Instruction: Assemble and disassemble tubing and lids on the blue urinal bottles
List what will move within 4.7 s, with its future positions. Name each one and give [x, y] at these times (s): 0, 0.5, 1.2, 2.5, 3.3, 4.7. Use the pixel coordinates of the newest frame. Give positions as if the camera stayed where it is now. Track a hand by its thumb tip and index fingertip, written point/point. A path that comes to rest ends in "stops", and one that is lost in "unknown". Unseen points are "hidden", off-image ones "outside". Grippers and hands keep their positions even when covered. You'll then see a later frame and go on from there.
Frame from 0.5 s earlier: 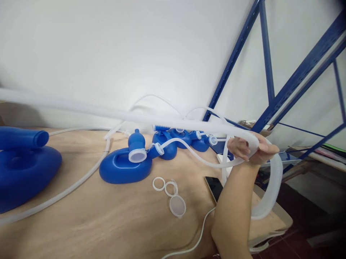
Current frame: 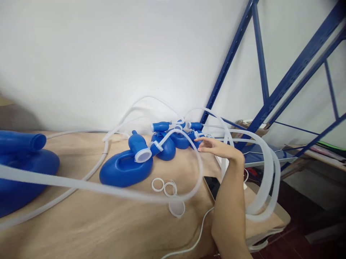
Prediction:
blue urinal bottle: [126, 169] [125, 171] [130, 172] [132, 179] [132, 184] [132, 184]
blue funnel cup with lid: [139, 146] [138, 143] [143, 145] [145, 147] [144, 148] [148, 148]
translucent white hose: [131, 175] [134, 253] [144, 246] [139, 239] [155, 231] [157, 231]
right hand: [197, 149]/[193, 143] [130, 155]/[141, 132] [151, 150]/[143, 136] [151, 150]/[144, 139] [139, 157]/[140, 142] [145, 153]/[145, 141]

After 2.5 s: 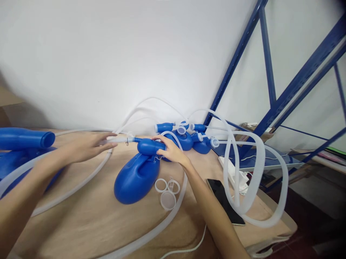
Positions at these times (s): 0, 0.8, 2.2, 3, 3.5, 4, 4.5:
translucent white hose: [143, 240] [159, 228] [162, 231] [163, 231] [163, 228] [164, 231] [162, 228]
left hand: [117, 141]/[116, 135] [133, 141]/[127, 150] [133, 144]/[136, 141] [132, 145]/[132, 144] [133, 146]/[132, 141] [138, 142]/[134, 156] [137, 146]/[129, 152]
right hand: [155, 151]/[149, 140] [144, 157]/[145, 142] [150, 153]/[150, 142] [150, 153]/[149, 141] [151, 154]/[149, 141] [148, 155]/[148, 142] [146, 157]/[147, 142]

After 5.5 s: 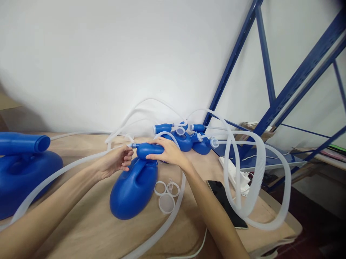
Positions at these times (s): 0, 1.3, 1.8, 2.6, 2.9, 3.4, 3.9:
blue urinal bottle: [134, 189] [131, 186] [129, 187] [127, 189] [127, 189] [127, 188] [121, 180]
blue funnel cup with lid: [149, 151] [150, 152] [146, 154] [145, 155] [144, 156] [145, 154] [134, 153]
translucent white hose: [157, 237] [167, 238] stops
left hand: [134, 148]/[128, 155] [134, 149]/[126, 150] [131, 149]/[134, 144] [136, 157]/[136, 145] [133, 158]/[136, 143] [132, 155]/[138, 143] [121, 153]/[127, 140]
right hand: [145, 157]/[145, 144] [144, 158]/[146, 144] [156, 171]/[146, 135] [158, 165]/[148, 148] [157, 164]/[146, 149] [152, 174]/[143, 142] [149, 164]/[145, 148]

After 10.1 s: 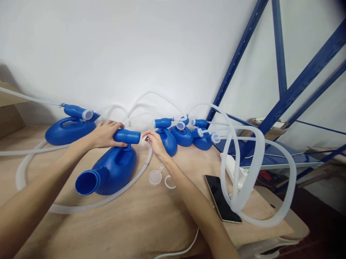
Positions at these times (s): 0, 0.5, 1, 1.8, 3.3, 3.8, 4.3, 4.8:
blue urinal bottle: [111, 171] [102, 174] [85, 174] [90, 176] [97, 156] [90, 158] stops
blue funnel cup with clip: [126, 136] [137, 140] [134, 137] [120, 143] [95, 128] [101, 129] [100, 128] [94, 129]
white plastic ring: [145, 138] [149, 139] [147, 136] [134, 146] hidden hidden hidden hidden
white plastic ring: [170, 182] [170, 182] [170, 182] [170, 182] [164, 167] [111, 149] [120, 152] [122, 148]
left hand: [128, 145]/[124, 130] [137, 148]/[135, 134] [133, 147]/[131, 129] [112, 153]/[114, 126] [93, 131]/[74, 123] [101, 152]/[109, 126] [106, 153]/[106, 140] [110, 151]/[103, 141]
right hand: [147, 134]/[141, 135] [149, 128]/[142, 126] [149, 126]/[142, 108] [121, 153]/[114, 136] [163, 174]/[157, 163] [109, 156]/[112, 155] [111, 161]/[109, 152] [111, 156]/[116, 142]

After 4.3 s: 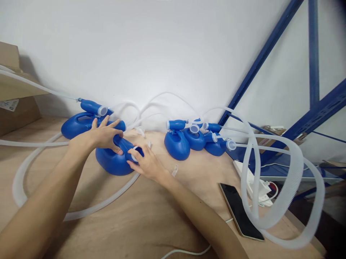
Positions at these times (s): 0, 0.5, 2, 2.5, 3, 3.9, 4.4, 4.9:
blue urinal bottle: [115, 157] [115, 158] [110, 154] [108, 160] [114, 166] stops
blue funnel cup with clip: [116, 126] [110, 127] [111, 125] [119, 117] [126, 128] [135, 135] [137, 135] [127, 118]
white plastic ring: hidden hidden hidden [133, 114] [142, 124] [153, 131] [155, 129] [137, 104]
white plastic ring: [137, 153] [140, 149] [141, 143] [143, 146] stops
translucent round lid with strap: [174, 173] [174, 173] [174, 173] [174, 173] [164, 161] [159, 125] [163, 126] [151, 95]
left hand: [121, 152]/[121, 138] [125, 150]/[118, 140] [119, 129]/[113, 115] [127, 121]/[119, 108] [133, 132]/[132, 116] [139, 141]/[141, 122] [144, 139]/[144, 118] [133, 119]/[126, 102]
right hand: [128, 161]/[126, 151] [128, 156]/[132, 141] [131, 149]/[133, 140] [137, 163]/[142, 136] [160, 161]/[160, 159] [134, 139]/[148, 101] [144, 149]/[170, 88] [155, 132]/[154, 126]

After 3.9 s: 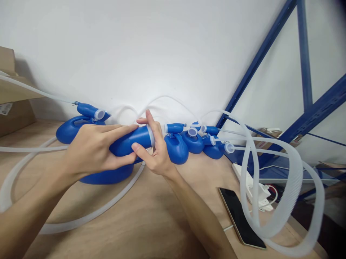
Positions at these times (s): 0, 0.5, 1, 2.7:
blue funnel cup with clip: [132, 140] [134, 140] [124, 123] [116, 121]
white plastic ring: [151, 135] [153, 134] [135, 108] [130, 106]
translucent round lid with strap: [154, 135] [159, 133] [138, 104] [135, 102]
left hand: [136, 146]/[139, 127] [141, 144]/[141, 122] [130, 124]/[123, 106] [129, 121]/[107, 101]
right hand: [131, 144]/[146, 105] [141, 156]/[167, 93] [153, 137]/[151, 131] [142, 138]/[137, 134]

